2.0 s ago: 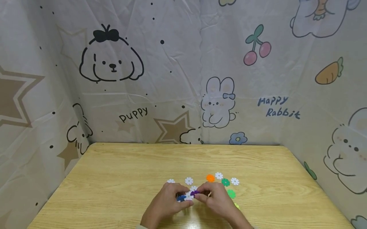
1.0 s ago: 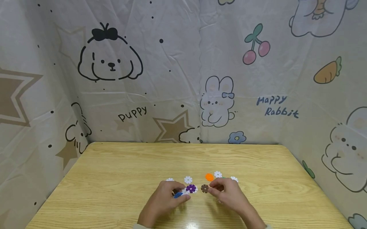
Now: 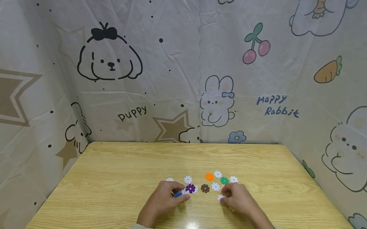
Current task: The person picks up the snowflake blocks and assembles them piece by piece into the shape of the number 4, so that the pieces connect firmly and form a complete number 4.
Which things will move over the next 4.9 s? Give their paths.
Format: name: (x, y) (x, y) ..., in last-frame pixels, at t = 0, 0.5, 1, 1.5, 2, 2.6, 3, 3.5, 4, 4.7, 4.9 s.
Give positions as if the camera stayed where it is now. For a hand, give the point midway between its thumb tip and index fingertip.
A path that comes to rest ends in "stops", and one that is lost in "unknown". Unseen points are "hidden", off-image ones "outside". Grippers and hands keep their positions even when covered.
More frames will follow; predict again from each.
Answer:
white snowflake block: (221, 198) (221, 199) (221, 198) (220, 199) (213, 194) (205, 190) (201, 189) stops
right hand: (219, 195) (220, 197) (220, 196) (219, 198) (212, 192) (207, 188) (203, 188) stops

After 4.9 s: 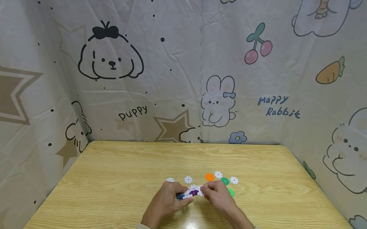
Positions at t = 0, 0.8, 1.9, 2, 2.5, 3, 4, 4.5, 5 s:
white snowflake block: (200, 190) (199, 190) (195, 190) stops
right hand: (202, 190) (201, 190) (201, 183) (202, 182) (202, 183) (202, 185) (204, 189) stops

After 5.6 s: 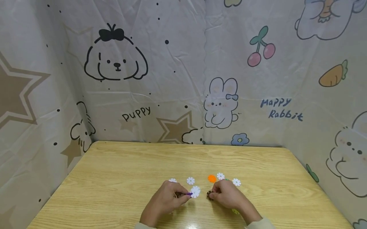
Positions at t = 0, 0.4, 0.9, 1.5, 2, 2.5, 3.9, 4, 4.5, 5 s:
multicolored snowflake block assembly: (183, 194) (183, 195) (183, 196) (183, 196) (183, 194) (184, 193) (196, 189) stops
white snowflake block: (194, 193) (194, 193) (195, 194) (196, 195) (195, 194) (194, 192) (209, 177) (209, 177) (203, 177) (197, 176)
brown snowflake block: (210, 195) (208, 192) (205, 190) (203, 191) (202, 191) (200, 188) (214, 172) (213, 171) (204, 170) (198, 170)
right hand: (210, 195) (208, 192) (205, 190) (203, 190) (201, 189) (200, 186) (214, 171) (213, 170) (204, 167) (205, 165)

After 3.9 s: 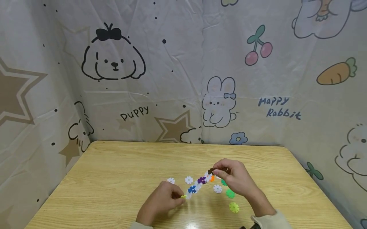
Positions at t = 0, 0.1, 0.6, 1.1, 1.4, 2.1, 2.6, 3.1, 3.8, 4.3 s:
multicolored snowflake block assembly: (194, 188) (194, 188) (195, 189) (193, 189) (188, 187) (181, 186) (178, 186) (176, 188) (178, 188) (181, 188)
white snowflake block: (207, 176) (207, 176) (200, 176) (194, 175) (188, 173) (179, 171) (173, 170) (170, 174) (173, 174) (176, 175)
brown snowflake block: (211, 171) (211, 170) (201, 169) (196, 169) (188, 167) (178, 165) (172, 164) (168, 167) (171, 168) (175, 169)
right hand: (212, 170) (211, 169) (201, 166) (202, 164) (206, 168) (212, 178) (216, 186) stops

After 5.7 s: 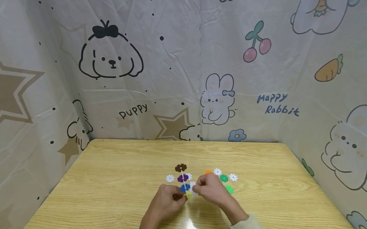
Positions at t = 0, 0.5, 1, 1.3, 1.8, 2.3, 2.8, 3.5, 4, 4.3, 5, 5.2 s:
multicolored snowflake block assembly: (185, 186) (186, 187) (185, 187) (185, 187) (185, 186) (179, 183) (176, 183) (174, 183) (173, 183) (173, 183) (177, 184) (178, 184)
white snowflake block: (182, 173) (185, 174) (183, 175) (184, 175) (184, 172) (178, 169) (175, 170) (173, 168) (173, 168) (173, 168) (176, 169) (177, 169)
brown snowflake block: (181, 168) (183, 169) (182, 170) (183, 170) (182, 166) (177, 163) (173, 164) (171, 163) (171, 162) (171, 162) (174, 163) (176, 163)
white snowflake block: (194, 188) (191, 190) (190, 191) (189, 192) (188, 191) (184, 189) (181, 190) (179, 189) (178, 189) (179, 189) (181, 191) (182, 191)
left hand: (187, 196) (187, 196) (185, 197) (185, 197) (184, 197) (180, 194) (177, 195) (175, 193) (175, 194) (175, 194) (177, 196) (178, 196)
right hand: (196, 189) (195, 191) (192, 191) (191, 191) (191, 191) (192, 185) (191, 185) (191, 183) (191, 184) (192, 185) (195, 186) (196, 185)

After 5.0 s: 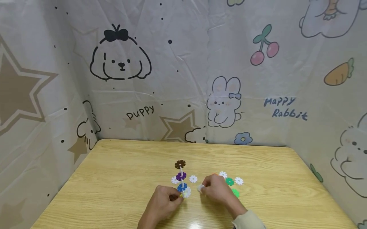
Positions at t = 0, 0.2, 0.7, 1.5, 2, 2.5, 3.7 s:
multicolored snowflake block assembly: (182, 186) (183, 186) (186, 186) (190, 186) (190, 186) (191, 186) (182, 180)
white snowflake block: (182, 170) (183, 171) (186, 171) (190, 171) (191, 170) (193, 170) (182, 164)
brown snowflake block: (180, 164) (181, 164) (185, 165) (189, 165) (190, 163) (193, 163) (182, 157)
white snowflake block: (187, 192) (188, 192) (191, 193) (194, 193) (195, 194) (195, 194) (186, 188)
white snowflake block: (201, 188) (203, 187) (201, 186) (200, 188) (199, 189) (200, 189) (193, 182)
left hand: (183, 197) (183, 198) (186, 198) (190, 197) (190, 198) (191, 198) (183, 193)
right hand: (201, 188) (202, 187) (199, 184) (200, 186) (199, 186) (199, 187) (196, 181)

